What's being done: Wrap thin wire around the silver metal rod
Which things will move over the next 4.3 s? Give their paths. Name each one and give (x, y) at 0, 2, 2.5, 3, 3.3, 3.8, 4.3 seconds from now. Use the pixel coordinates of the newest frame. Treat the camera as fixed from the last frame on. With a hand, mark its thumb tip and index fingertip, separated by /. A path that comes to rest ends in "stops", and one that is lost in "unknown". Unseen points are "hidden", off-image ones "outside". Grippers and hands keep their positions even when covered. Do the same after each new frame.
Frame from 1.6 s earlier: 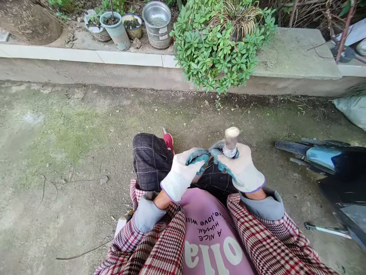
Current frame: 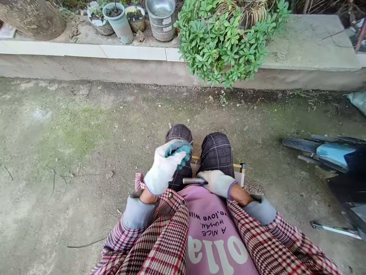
silver metal rod: (201, 181) (206, 174) stops
right hand: (199, 178)/(199, 173) (206, 167)/(198, 163) (205, 169)/(205, 169) unknown

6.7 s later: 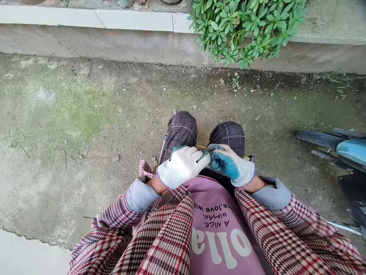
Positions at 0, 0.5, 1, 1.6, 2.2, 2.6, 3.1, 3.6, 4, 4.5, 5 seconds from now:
left hand: (202, 159)/(205, 161) (206, 160)/(204, 158) (208, 162)/(204, 161) (209, 161)/(208, 160) (207, 161)/(209, 159) (213, 161)/(206, 165) (214, 162)/(207, 164) (213, 158)/(203, 166) (214, 164)/(207, 164) (208, 164)/(208, 163) (209, 164)/(206, 165)
right hand: (208, 153)/(213, 159) (213, 158)/(207, 156) (212, 161)/(209, 159) (216, 158)/(212, 156) (212, 160)/(209, 156) (211, 161)/(208, 157) (209, 161)/(208, 159) (209, 159)/(206, 157) (213, 160)/(207, 158) (219, 160)/(213, 157) (214, 163)/(211, 160)

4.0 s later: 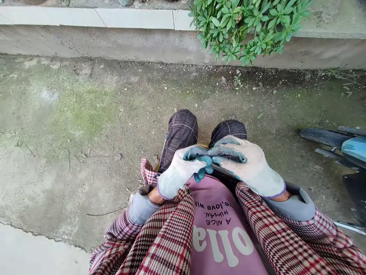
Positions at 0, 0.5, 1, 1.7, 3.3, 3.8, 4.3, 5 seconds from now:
left hand: (216, 161)/(209, 162) (209, 161)/(209, 160) (210, 162)/(207, 162) (208, 157)/(210, 153) unknown
right hand: (215, 157)/(208, 155) (220, 157)/(214, 155) (215, 161)/(212, 157) (214, 155)/(212, 154) (212, 160)/(208, 155) (208, 161)/(208, 161) (208, 164)/(206, 163) (210, 164)/(208, 166)

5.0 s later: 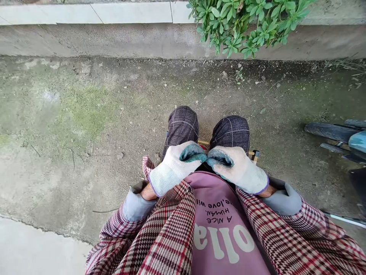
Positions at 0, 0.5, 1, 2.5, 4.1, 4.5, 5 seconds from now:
silver metal rod: hidden hidden hidden (220, 170) (238, 143) (291, 87) (276, 95)
thin wire: hidden hidden hidden hidden hidden (255, 112) (230, 118)
left hand: (199, 161)/(202, 155) (199, 161)/(199, 156) (197, 165)/(197, 166) (193, 175)/(197, 176) (187, 153)/(188, 147) (223, 149)/(227, 143) (204, 138)/(206, 139)
right hand: (210, 161)/(208, 163) (208, 162)/(210, 166) (206, 166)/(209, 169) (203, 176)/(211, 180) (239, 156)/(240, 155) (278, 99)/(271, 99) (279, 114)/(257, 127)

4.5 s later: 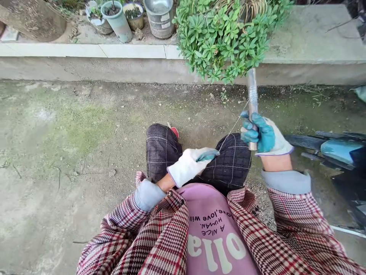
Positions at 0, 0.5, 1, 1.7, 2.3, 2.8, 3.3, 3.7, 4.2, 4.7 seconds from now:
silver metal rod: (253, 108) (243, 115) (223, 136) (212, 151) (203, 161) (211, 133) (202, 172) (210, 134) (205, 162) (204, 136)
thin wire: (233, 127) (215, 133) hidden hidden (200, 152) (204, 141) (198, 158) (203, 142) (192, 156) (200, 144)
left hand: (211, 159)/(215, 154) (195, 150)/(197, 151) (190, 138)/(194, 138) (194, 146)/(196, 147) (196, 150)/(198, 150) (197, 152)/(201, 151) (194, 148)/(191, 150) (200, 153)/(202, 156) (191, 148)/(192, 149) (198, 153)/(199, 155)
right hand: (247, 117)/(243, 117) (249, 128)/(236, 139) (224, 142)/(228, 146) (218, 154)/(224, 156) (214, 164)/(217, 168) (219, 139)/(223, 143) (214, 171)/(218, 172) (216, 142)/(219, 147) (215, 164)/(219, 167) (212, 145)/(212, 150)

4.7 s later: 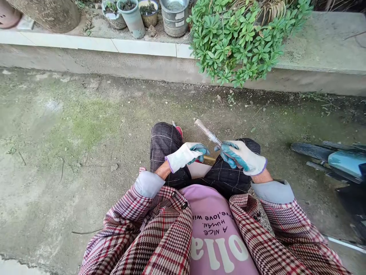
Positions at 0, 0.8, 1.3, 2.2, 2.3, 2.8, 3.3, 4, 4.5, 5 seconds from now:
silver metal rod: (213, 137) (222, 135) (211, 164) (213, 157) (212, 150) (214, 139) (227, 134) (215, 159) (220, 138) (211, 167)
thin wire: (208, 145) (213, 142) hidden hidden hidden (207, 141) (214, 138) (211, 142) stops
left hand: (205, 153)/(205, 156) (206, 155)/(207, 158) (203, 158)/(201, 160) (200, 156)/(198, 159) (201, 155)/(199, 158) (202, 150)/(207, 148) (206, 151)/(208, 152) (200, 154)/(200, 156) (201, 152)/(201, 152) (200, 156)/(198, 160)
right hand: (221, 146)/(220, 152) (227, 146)/(228, 152) (219, 168)/(223, 171) (220, 161)/(223, 164) (221, 155)/(222, 157) (220, 147)/(218, 152) (231, 142)/(223, 145) (222, 163)/(226, 166) (224, 147)/(229, 153) (220, 170)/(223, 172)

